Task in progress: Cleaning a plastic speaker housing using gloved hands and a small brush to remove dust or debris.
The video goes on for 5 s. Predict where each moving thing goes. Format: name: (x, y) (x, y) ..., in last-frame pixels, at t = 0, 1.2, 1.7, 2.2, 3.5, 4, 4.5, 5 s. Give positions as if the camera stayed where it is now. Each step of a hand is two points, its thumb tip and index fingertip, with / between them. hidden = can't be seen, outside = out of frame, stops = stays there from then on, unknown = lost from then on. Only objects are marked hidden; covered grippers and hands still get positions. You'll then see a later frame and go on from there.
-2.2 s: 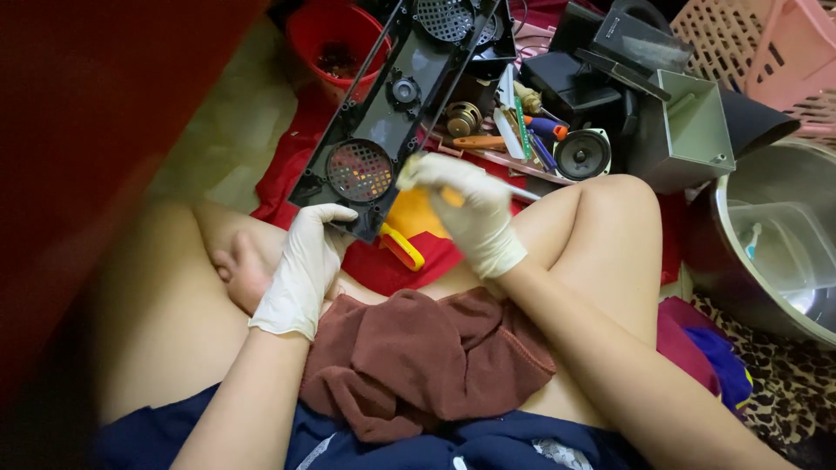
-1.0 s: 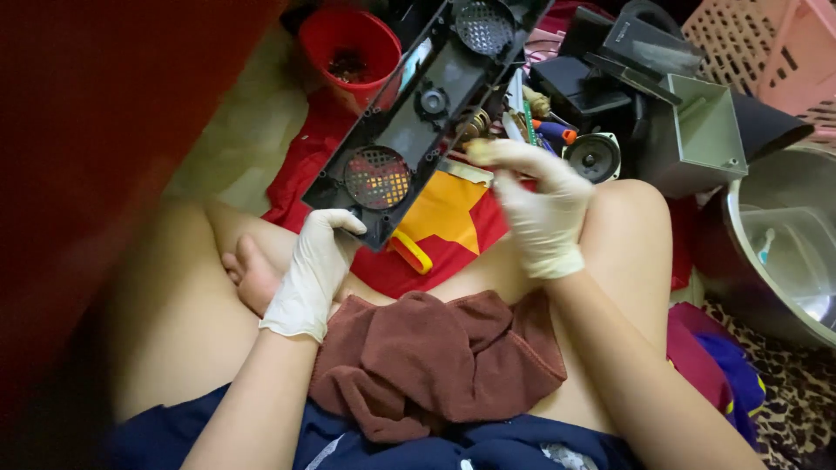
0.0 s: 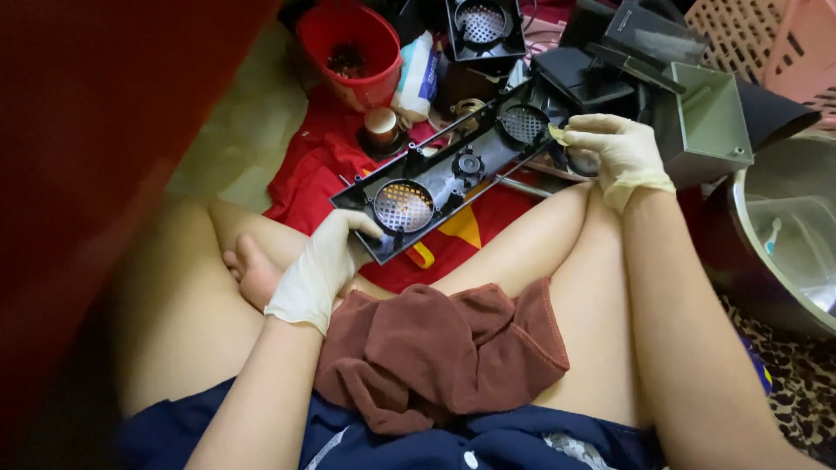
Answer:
small pale yellow cleaning pad: (558, 134) (559, 136) (575, 123) (563, 134) (566, 152) (574, 136) (545, 151) (548, 154)
right hand: (559, 140)/(576, 118) (565, 140)/(569, 124) (581, 128)/(586, 117) (569, 132)/(569, 121) (571, 154)/(575, 142) (576, 140)/(581, 128) (553, 150)/(561, 135) (553, 151)/(560, 137)

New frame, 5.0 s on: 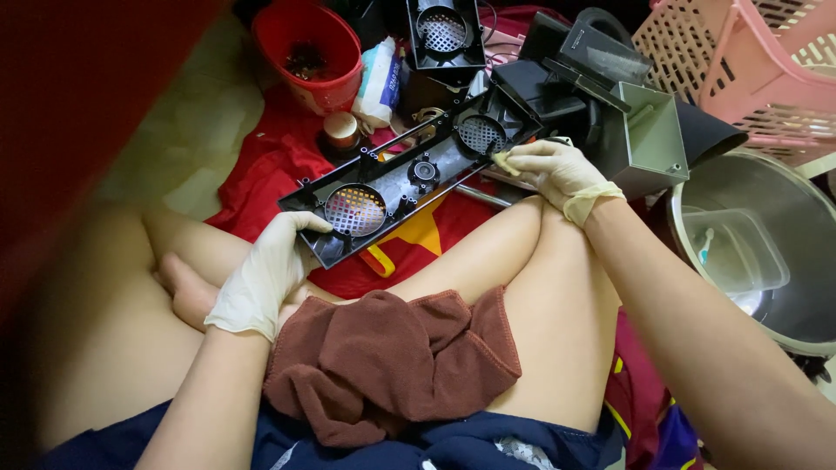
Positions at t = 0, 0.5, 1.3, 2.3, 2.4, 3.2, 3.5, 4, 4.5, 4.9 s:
small pale yellow cleaning pad: (504, 162) (514, 151) (524, 136) (521, 147) (514, 149) (522, 138) (520, 138) (528, 133) (542, 134) (530, 130)
right hand: (509, 160)/(516, 146) (515, 152)/(523, 138) (529, 138)/(539, 126) (523, 145)/(534, 133) (513, 147)/(524, 135) (526, 143)/(537, 128) (525, 143)/(535, 128) (536, 141)/(547, 128) (550, 136)/(559, 125) (539, 136)/(548, 125)

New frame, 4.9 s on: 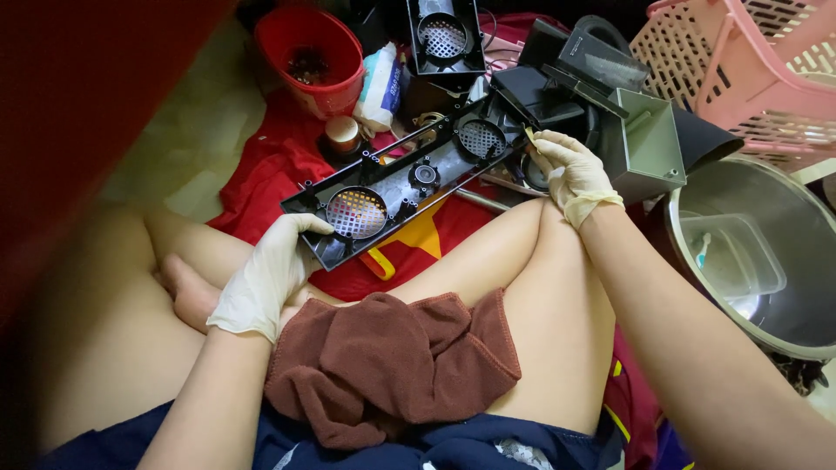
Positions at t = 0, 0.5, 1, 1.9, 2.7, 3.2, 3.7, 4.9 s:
small pale yellow cleaning pad: (530, 136) (531, 136) (527, 140) (533, 137) (539, 136) (532, 138) (535, 139) (518, 152)
right hand: (539, 141)/(548, 131) (537, 144)/(548, 133) (531, 146)/(545, 134) (538, 145)/(550, 134) (547, 142)/(558, 133) (539, 144)/(549, 133) (541, 146)/(552, 135) (521, 154)/(532, 136)

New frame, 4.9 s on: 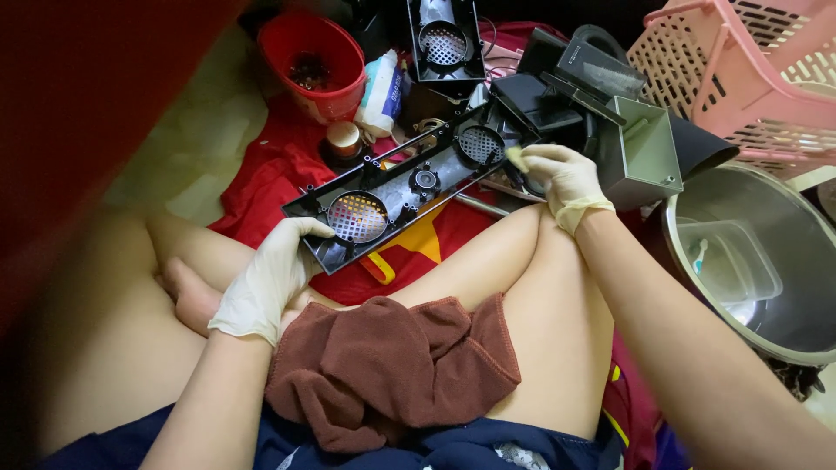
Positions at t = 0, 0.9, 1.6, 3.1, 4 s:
small pale yellow cleaning pad: (516, 158) (508, 162) (506, 168) (515, 140) (459, 177)
right hand: (519, 160)/(530, 143) (510, 169)/(520, 150) (505, 175)/(517, 152) (513, 147)/(519, 140) (462, 185)/(465, 187)

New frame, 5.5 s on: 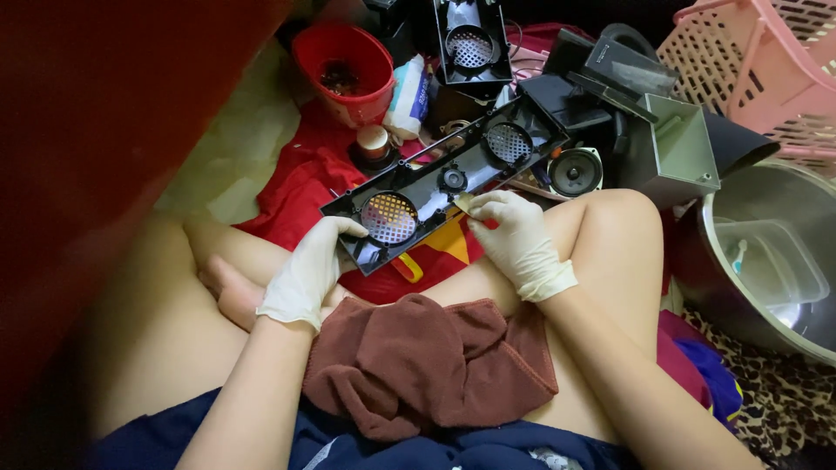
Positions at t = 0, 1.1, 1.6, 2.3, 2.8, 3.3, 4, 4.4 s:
left hand: (369, 228)/(364, 223) (365, 227)/(360, 219) (364, 228)/(358, 222) (366, 228)/(358, 223) (367, 229)/(362, 223) (366, 227)/(362, 222) (351, 200)/(354, 205) (308, 206)/(287, 183)
right hand: (468, 225)/(473, 225) (469, 223)/(475, 226) (459, 230)/(466, 233) (464, 227)/(472, 230) (460, 233)/(467, 236) (470, 222)/(476, 225) (456, 227)/(447, 203) (457, 199)/(452, 187)

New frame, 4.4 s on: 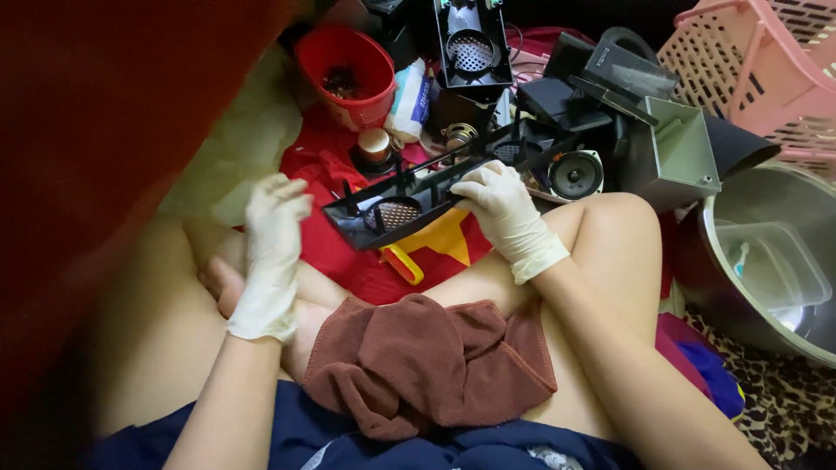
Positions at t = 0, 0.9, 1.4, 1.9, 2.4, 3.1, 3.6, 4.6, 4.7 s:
black plastic speaker front panel: (447, 185) (435, 180) (434, 154) (452, 195) (444, 203) (442, 199) stops
left hand: (305, 203)/(284, 180) (389, 234)/(375, 208) (372, 209)/(365, 209) (359, 190)/(368, 204) (346, 189)/(359, 210) (365, 191)/(363, 201) (364, 196)/(357, 204) (359, 197)/(347, 204) (366, 194)/(355, 203)
right hand: (455, 195)/(449, 182) (490, 150)/(503, 134) (510, 198)/(523, 176) (506, 202)/(513, 158) (515, 162)/(521, 148) (515, 153)/(525, 141) (496, 161)/(490, 160) (456, 186)/(453, 149) (464, 179)/(455, 147)

